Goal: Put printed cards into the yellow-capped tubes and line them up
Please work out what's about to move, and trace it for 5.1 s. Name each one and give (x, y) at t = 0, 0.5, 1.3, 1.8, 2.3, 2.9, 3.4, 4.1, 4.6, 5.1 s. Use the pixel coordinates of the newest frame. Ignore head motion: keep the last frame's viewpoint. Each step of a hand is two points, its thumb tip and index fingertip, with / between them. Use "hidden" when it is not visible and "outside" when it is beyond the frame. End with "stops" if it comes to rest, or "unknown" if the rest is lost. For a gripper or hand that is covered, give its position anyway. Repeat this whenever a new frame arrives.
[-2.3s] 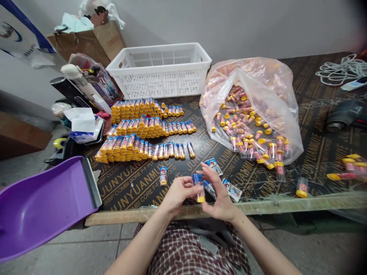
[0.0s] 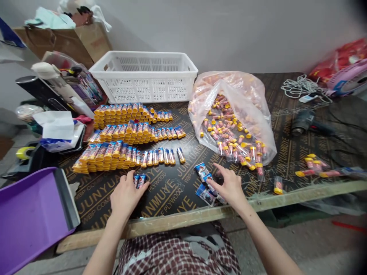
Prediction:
yellow-capped clear tube: hidden hidden (237, 166) (221, 175) (225, 179) (225, 183) (210, 179) (203, 180) (200, 182) (190, 188)
clear sleeve with blue printed top: hidden (203, 186) (197, 192) (198, 189) (194, 187) (196, 190) (181, 176) (186, 184) (178, 179) (178, 179)
small stack of blue printed cards: (218, 194) (218, 194) (218, 194) (218, 194) (218, 192) (215, 197) (204, 193) stops
left hand: (146, 180)/(135, 172) (205, 188)/(197, 182) (193, 188)/(192, 189) (189, 189)/(194, 189) (194, 190)/(190, 182) (192, 189)/(192, 187) (181, 173)/(179, 176) (185, 178)/(180, 180) (175, 172)/(174, 177) (174, 172)/(175, 178)
right hand: (209, 179)/(211, 166) (220, 177)/(217, 168) (235, 165)/(232, 160) (221, 174)/(216, 174) (216, 195)/(219, 184) (220, 192)/(218, 185) (213, 187)/(210, 180) (209, 190)/(206, 182) (207, 194)/(203, 184) (201, 198)/(193, 190)

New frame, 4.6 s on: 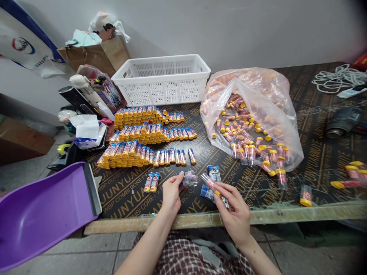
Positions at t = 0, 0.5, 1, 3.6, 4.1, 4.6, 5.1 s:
yellow-capped clear tube: (210, 183) (200, 189) (198, 190) (139, 185) stops
yellow-capped clear tube: hidden hidden hidden hidden hidden (237, 154) (204, 192)
clear sleeve with blue printed top: (189, 180) (188, 179) (190, 175) (139, 182) stops
clear sleeve with blue printed top: hidden hidden hidden (184, 181) (196, 179) (187, 180) (187, 178)
left hand: (185, 172)/(184, 177) (184, 172)/(185, 178) (196, 181)/(196, 181) (173, 175)/(176, 174) (197, 177)/(194, 179) (188, 175)/(184, 179) (182, 174)/(181, 175)
right hand: (218, 197)/(213, 186) (211, 200)/(202, 191) (208, 198)/(205, 186) (195, 181)/(196, 171) (233, 162)/(234, 154) (235, 161)/(236, 148) (212, 202)/(206, 192)

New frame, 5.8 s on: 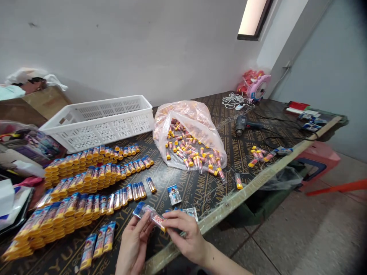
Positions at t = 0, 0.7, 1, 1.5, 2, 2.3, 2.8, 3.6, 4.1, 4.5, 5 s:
yellow-capped clear tube: (157, 219) (164, 235) (162, 235) (151, 235) (105, 237) (100, 241) stops
yellow-capped clear tube: hidden hidden hidden hidden hidden hidden (213, 174) (193, 188) (167, 204) (157, 213) (149, 218)
clear sleeve with blue printed top: (144, 211) (158, 226) (157, 226) (147, 226) (104, 233) (100, 237) stops
clear sleeve with blue printed top: hidden hidden hidden hidden hidden (160, 218) (168, 215) (156, 210) (142, 210) (136, 212) (137, 213)
left hand: (151, 215)/(146, 212) (160, 227)/(164, 224) (158, 229)/(162, 226) (145, 227)/(151, 225) (83, 249)/(73, 254) (74, 244)/(64, 250) (171, 216)/(166, 216) (160, 208)/(157, 206) (145, 204)/(146, 207) (138, 203)/(138, 207) (137, 205)/(140, 210)
right hand: (168, 232)/(159, 227) (170, 246)/(151, 219) (167, 246)/(150, 218) (153, 247)/(141, 214) (97, 239)/(96, 226) (108, 239)/(108, 216) (211, 176)/(210, 170) (192, 189)/(191, 184) (173, 212)/(172, 204) (167, 223)/(162, 216) (163, 228)/(153, 222)

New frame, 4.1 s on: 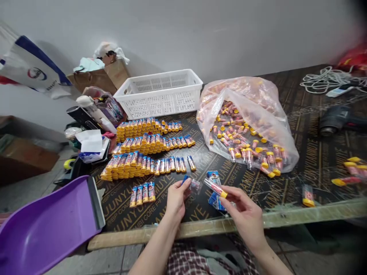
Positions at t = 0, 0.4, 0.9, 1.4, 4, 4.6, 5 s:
yellow-capped clear tube: (216, 188) (206, 192) (197, 194) (199, 198) (127, 198) stops
clear sleeve with blue printed top: (192, 183) (185, 183) (187, 185) (195, 190) (128, 196) stops
left hand: (193, 180)/(191, 182) (186, 176)/(184, 179) (185, 177)/(185, 182) (202, 194)/(202, 193) (157, 225)/(156, 214) (229, 208)/(217, 208) (214, 201)/(211, 201)
right hand: (222, 198)/(221, 190) (214, 205)/(211, 197) (208, 207)/(201, 199) (208, 205)/(208, 181) (234, 195)/(237, 186) (251, 210)/(242, 204) (267, 175)/(266, 170)

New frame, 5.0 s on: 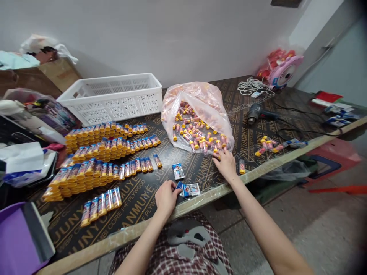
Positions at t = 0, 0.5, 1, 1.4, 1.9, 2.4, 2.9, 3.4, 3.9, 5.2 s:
yellow-capped clear tube: (217, 153) (211, 164) (199, 174) (192, 174) (173, 181) (163, 187) (170, 197) (170, 199) (168, 198) (80, 212)
clear sleeve with blue printed top: (179, 186) (181, 185) (182, 185) (169, 179) (156, 181) (153, 179) (167, 190) (168, 192) (165, 191) (80, 208)
left hand: (179, 189)/(176, 190) (180, 186)/(178, 190) (180, 186)/(180, 191) (166, 177)/(163, 178) (148, 176)/(149, 182) (153, 177)/(150, 177) (171, 189)/(174, 190) (172, 192)/(174, 194) (172, 192)/(173, 195) (181, 188)/(178, 186)
right hand: (215, 157)/(215, 154) (209, 164)/(207, 163) (196, 174)/(195, 172) (193, 177)/(192, 172) (180, 190)/(177, 181) (175, 196)/(167, 187) (176, 205)/(169, 179) (179, 209)/(170, 180) (175, 207)/(169, 179) (202, 144)/(205, 135)

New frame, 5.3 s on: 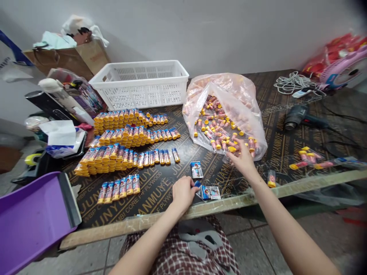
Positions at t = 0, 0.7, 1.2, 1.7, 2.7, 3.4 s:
yellow-capped clear tube: (234, 148) (212, 172) (195, 180) (188, 184) (187, 196) (185, 199)
clear sleeve with blue printed top: (197, 186) (195, 185) (175, 174) (173, 176) (184, 187) (182, 189)
left hand: (197, 189)/(194, 188) (191, 181)/(189, 184) (173, 172)/(172, 174) (167, 170)/(167, 176) (190, 192)/(192, 192) (188, 190)/(189, 188)
right hand: (227, 152)/(232, 139) (214, 176)/(214, 170) (202, 189)/(199, 180) (196, 195)/(190, 185) (192, 203)/(184, 178) (193, 209)/(186, 179)

